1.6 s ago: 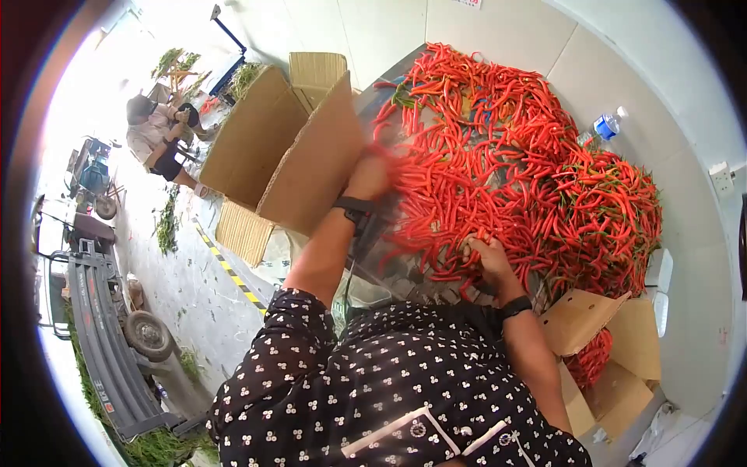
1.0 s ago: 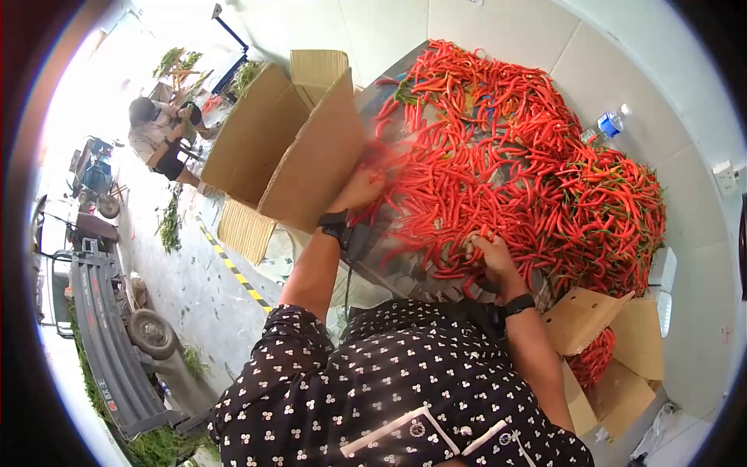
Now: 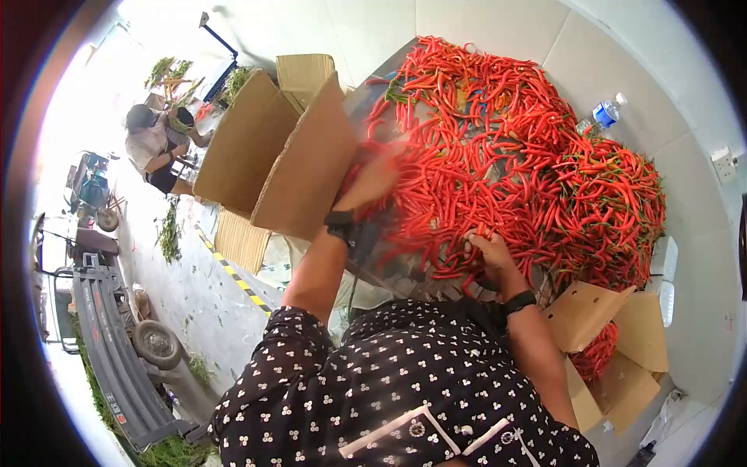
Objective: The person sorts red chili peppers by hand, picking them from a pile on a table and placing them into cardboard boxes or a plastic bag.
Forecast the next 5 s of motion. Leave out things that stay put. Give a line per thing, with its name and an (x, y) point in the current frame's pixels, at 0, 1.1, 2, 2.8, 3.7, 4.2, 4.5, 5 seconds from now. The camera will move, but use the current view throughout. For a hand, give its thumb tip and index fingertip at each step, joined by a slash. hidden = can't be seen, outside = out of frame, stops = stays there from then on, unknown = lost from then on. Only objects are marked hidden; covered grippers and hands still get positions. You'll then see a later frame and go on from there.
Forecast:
left hand: (399, 176)/(401, 173) (412, 219)/(409, 217) (422, 187)/(423, 187) (418, 176)/(417, 165) (399, 137)/(393, 143) (422, 130)/(409, 134) (438, 121)/(428, 116) (424, 132)/(416, 134)

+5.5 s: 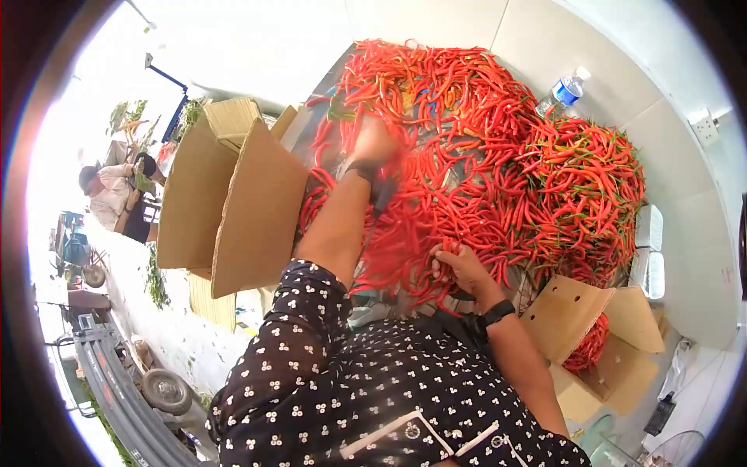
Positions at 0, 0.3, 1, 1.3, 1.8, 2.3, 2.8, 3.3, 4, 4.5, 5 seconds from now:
bunch of red chili peppers: (448, 252) (447, 251) (446, 221) (441, 236) (379, 258) (281, 329) (300, 313) hidden hidden hidden hidden
left hand: (393, 137)/(385, 129) (405, 143)/(397, 135) (449, 232)/(442, 204) (443, 253)/(439, 225) (380, 270)/(373, 244) (286, 319)/(274, 309) (299, 306)/(294, 302) (296, 289)/(287, 280) (336, 180)/(337, 173) (346, 150)/(341, 144) (448, 170)/(447, 168)
right hand: (440, 252)/(435, 253) (439, 251)/(434, 253) (461, 209)/(434, 208) (450, 216)/(421, 218) (388, 248)/(368, 260) (415, 239)/(401, 244) (443, 237)/(433, 238) (451, 227)/(443, 225) (453, 225)/(446, 227) (457, 225)/(446, 228) (487, 207)/(470, 211)

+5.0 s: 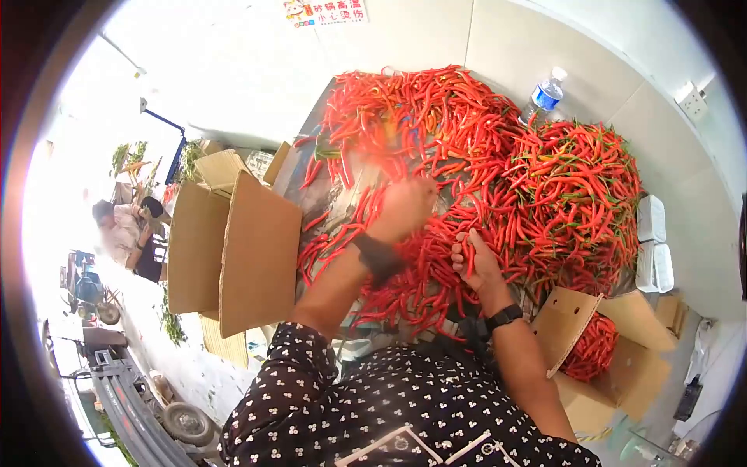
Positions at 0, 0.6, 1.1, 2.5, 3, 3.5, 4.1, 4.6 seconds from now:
left hand: (431, 199)/(430, 197) (376, 185)/(382, 178) (398, 172)/(406, 163) (381, 211)/(372, 212) (392, 206)/(381, 203) (375, 214)/(374, 212) (384, 229)/(375, 221) (382, 235)/(378, 228)

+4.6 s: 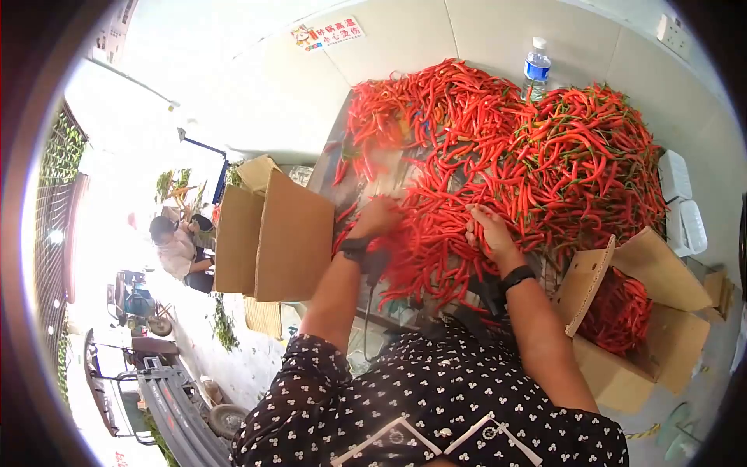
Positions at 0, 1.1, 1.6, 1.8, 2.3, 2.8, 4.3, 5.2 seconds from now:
bunch of red chili peppers: (477, 230) (479, 230) (475, 231) (466, 228) (508, 220) (505, 226) (478, 240) (478, 241)
left hand: (401, 215)/(399, 210) (456, 186)/(451, 182) (407, 202)/(406, 209) (445, 198)/(447, 207) (486, 228)/(482, 211) (386, 241)/(392, 231) (432, 296)/(440, 283) (414, 271)/(403, 234)
right hand: (477, 208)/(469, 206) (476, 209)/(470, 208) (471, 210)/(466, 209) (467, 206)/(459, 204) (511, 195)/(509, 192) (506, 201)/(504, 197) (474, 220)/(470, 216) (474, 221)/(471, 217)

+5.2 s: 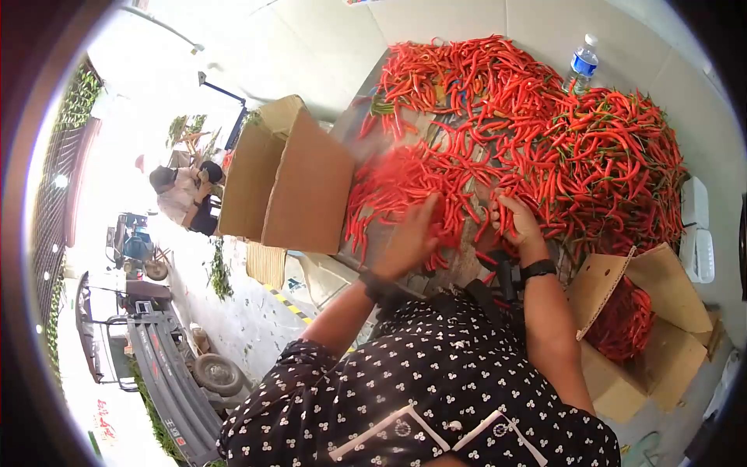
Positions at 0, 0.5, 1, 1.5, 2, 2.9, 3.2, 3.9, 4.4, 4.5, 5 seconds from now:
small handful of red chili peppers: hidden hidden hidden hidden (355, 223) (387, 169) (444, 200) (400, 170) (402, 197) (414, 199) (445, 199)
left hand: (434, 236)/(429, 196) (373, 227)/(358, 207) (419, 197)/(420, 189) (416, 195)/(417, 188) (352, 211)/(357, 209) (396, 169)/(392, 161) (447, 202)/(442, 189) (399, 173)/(396, 171) (411, 186)/(409, 190) (422, 186)/(422, 189) (441, 206)/(446, 203)

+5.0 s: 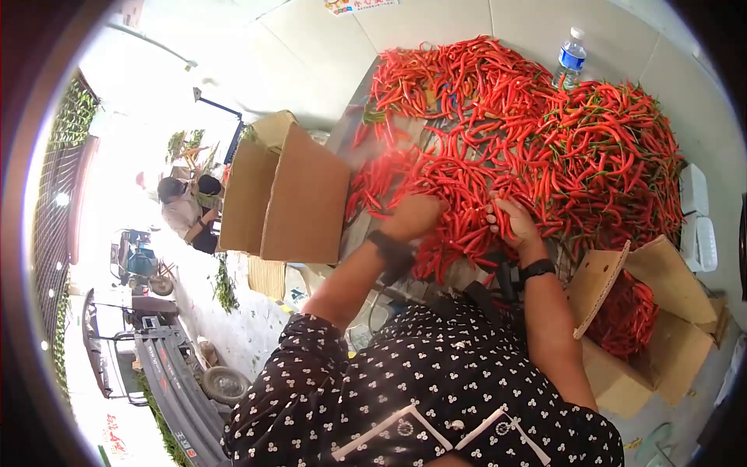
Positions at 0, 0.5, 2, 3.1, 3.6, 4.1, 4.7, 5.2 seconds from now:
small handful of red chili peppers: (439, 204) (416, 191) (400, 139) (424, 139) (425, 143) (425, 146) (415, 147) hidden
left hand: (435, 212)/(440, 208) (427, 205)/(422, 197) (410, 138)/(415, 144) (434, 140)/(433, 144) (446, 149)/(438, 147) (428, 154)/(425, 147) (429, 159)/(430, 159) (453, 188)/(450, 182)

